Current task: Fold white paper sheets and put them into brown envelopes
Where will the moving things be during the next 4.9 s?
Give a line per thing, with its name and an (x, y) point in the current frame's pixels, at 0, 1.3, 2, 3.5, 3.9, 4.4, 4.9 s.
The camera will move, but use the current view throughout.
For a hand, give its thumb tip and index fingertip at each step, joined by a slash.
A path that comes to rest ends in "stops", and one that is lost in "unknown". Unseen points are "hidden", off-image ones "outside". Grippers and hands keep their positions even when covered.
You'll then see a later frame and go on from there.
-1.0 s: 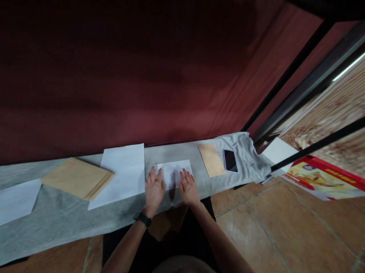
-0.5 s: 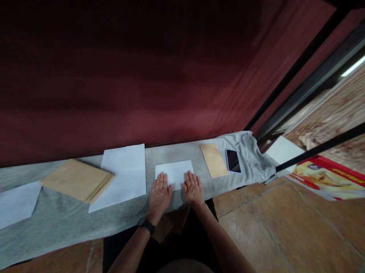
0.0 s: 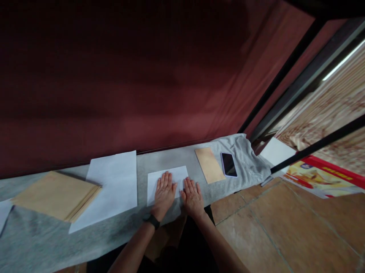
left hand: (174, 185)/(170, 175) (170, 190)/(163, 179) (165, 192)/(158, 181) (164, 210)/(156, 197) (173, 189)/(168, 177) (168, 190)/(169, 177) (171, 184)/(169, 174)
right hand: (183, 192)/(185, 181) (181, 177)/(184, 167) (173, 199)/(175, 186) (185, 197)/(188, 184) (186, 197)/(188, 184) (170, 183)/(167, 177) (174, 179)/(175, 170)

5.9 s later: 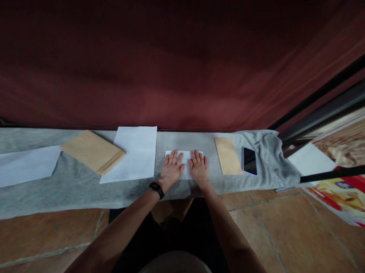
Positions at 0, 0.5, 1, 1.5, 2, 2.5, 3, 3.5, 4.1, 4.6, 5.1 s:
left hand: (183, 165)/(182, 154) (184, 165)/(182, 154) (183, 165)/(182, 154) (175, 171)/(172, 159) (190, 186)/(186, 171) (181, 187)/(179, 173) (182, 182)/(180, 168) (185, 164)/(183, 153) (179, 162)/(175, 152) (180, 170)/(179, 159) (181, 170)/(179, 159)
right hand: (191, 161)/(192, 152) (200, 163)/(204, 155) (185, 173)/(188, 163) (201, 173)/(204, 164) (202, 173)/(204, 163) (187, 180)/(188, 169) (194, 181)/(197, 169) (194, 181)/(196, 169) (194, 181)/(197, 169) (185, 168)/(187, 158) (191, 162)/(194, 153)

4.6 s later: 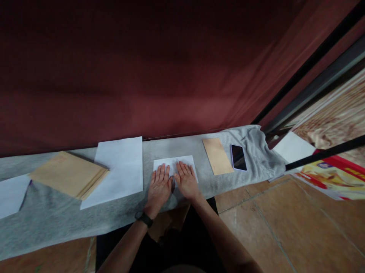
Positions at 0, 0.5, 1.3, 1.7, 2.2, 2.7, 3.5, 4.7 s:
folded white paper sheet: (175, 171) (175, 173) (174, 173) (174, 173) (175, 173) (173, 171) (173, 150) (175, 178)
left hand: (171, 179)/(169, 167) (172, 179)/(169, 167) (172, 179)/(168, 167) (168, 186)/(162, 173) (164, 195)/(158, 181) (165, 195)/(159, 181) (160, 198)/(158, 183) (172, 171)/(172, 162)
right hand: (176, 176)/(177, 165) (182, 168)/(183, 159) (185, 178)/(185, 168) (188, 180)/(191, 170) (195, 171)/(196, 168) (193, 173)/(192, 174) (188, 167)/(181, 162) (187, 200)/(179, 190)

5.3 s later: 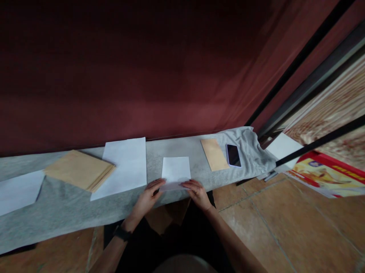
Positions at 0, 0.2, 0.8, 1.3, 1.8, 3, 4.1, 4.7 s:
folded white paper sheet: (176, 174) (177, 173) (176, 168) stops
left hand: (162, 191)/(166, 183) (163, 188)/(167, 185) (165, 172)/(162, 178) (166, 166)/(165, 170) (166, 164)/(164, 167) (177, 172)/(176, 162) (183, 172)/(188, 164) (186, 170)/(191, 163)
right hand: (187, 190)/(182, 186) (188, 189)/(184, 184) (190, 173)/(189, 176) (190, 169)/(190, 171) (189, 164)/(189, 164) (181, 173)/(182, 164) (184, 183)/(183, 173) (185, 184)/(184, 173)

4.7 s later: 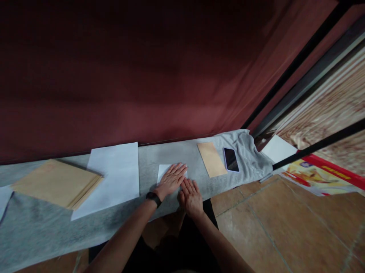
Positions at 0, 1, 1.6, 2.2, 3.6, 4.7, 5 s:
folded white paper sheet: (172, 174) (172, 175) (172, 175) (173, 173) (172, 181) (173, 184) (172, 184)
left hand: (183, 177)/(188, 169) (174, 198)/(178, 186) (173, 197)/(176, 186) (164, 187)/(169, 182) (159, 188)/(156, 180) (169, 207)/(164, 191) (167, 205)/(160, 191)
right hand: (182, 193)/(181, 181) (176, 176)/(174, 167) (177, 184)/(177, 174) (178, 187)/(181, 176) unknown

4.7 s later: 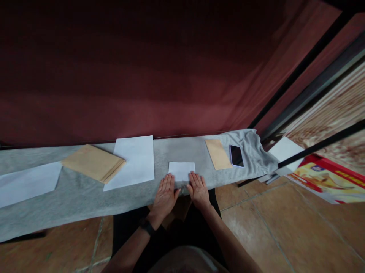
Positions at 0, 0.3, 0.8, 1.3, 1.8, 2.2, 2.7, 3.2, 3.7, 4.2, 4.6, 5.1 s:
left hand: (179, 190)/(174, 177) (177, 188)/(171, 176) (185, 181)/(182, 170) (176, 179)/(175, 168) (177, 178)/(174, 167) (183, 175)/(182, 166) (182, 174)/(179, 163) (176, 173)/(172, 163) (172, 174)/(173, 164) (175, 172)/(173, 163) (180, 182)/(180, 172) (177, 188)/(175, 176)
right hand: (188, 186)/(189, 175) (190, 186)/(190, 175) (192, 185)/(190, 175) (179, 178)/(180, 168) (186, 174)/(188, 164) (189, 174)/(191, 165) (190, 174)/(191, 165) (190, 173)/(191, 165) (175, 173)/(177, 165) (189, 173)/(192, 165) stops

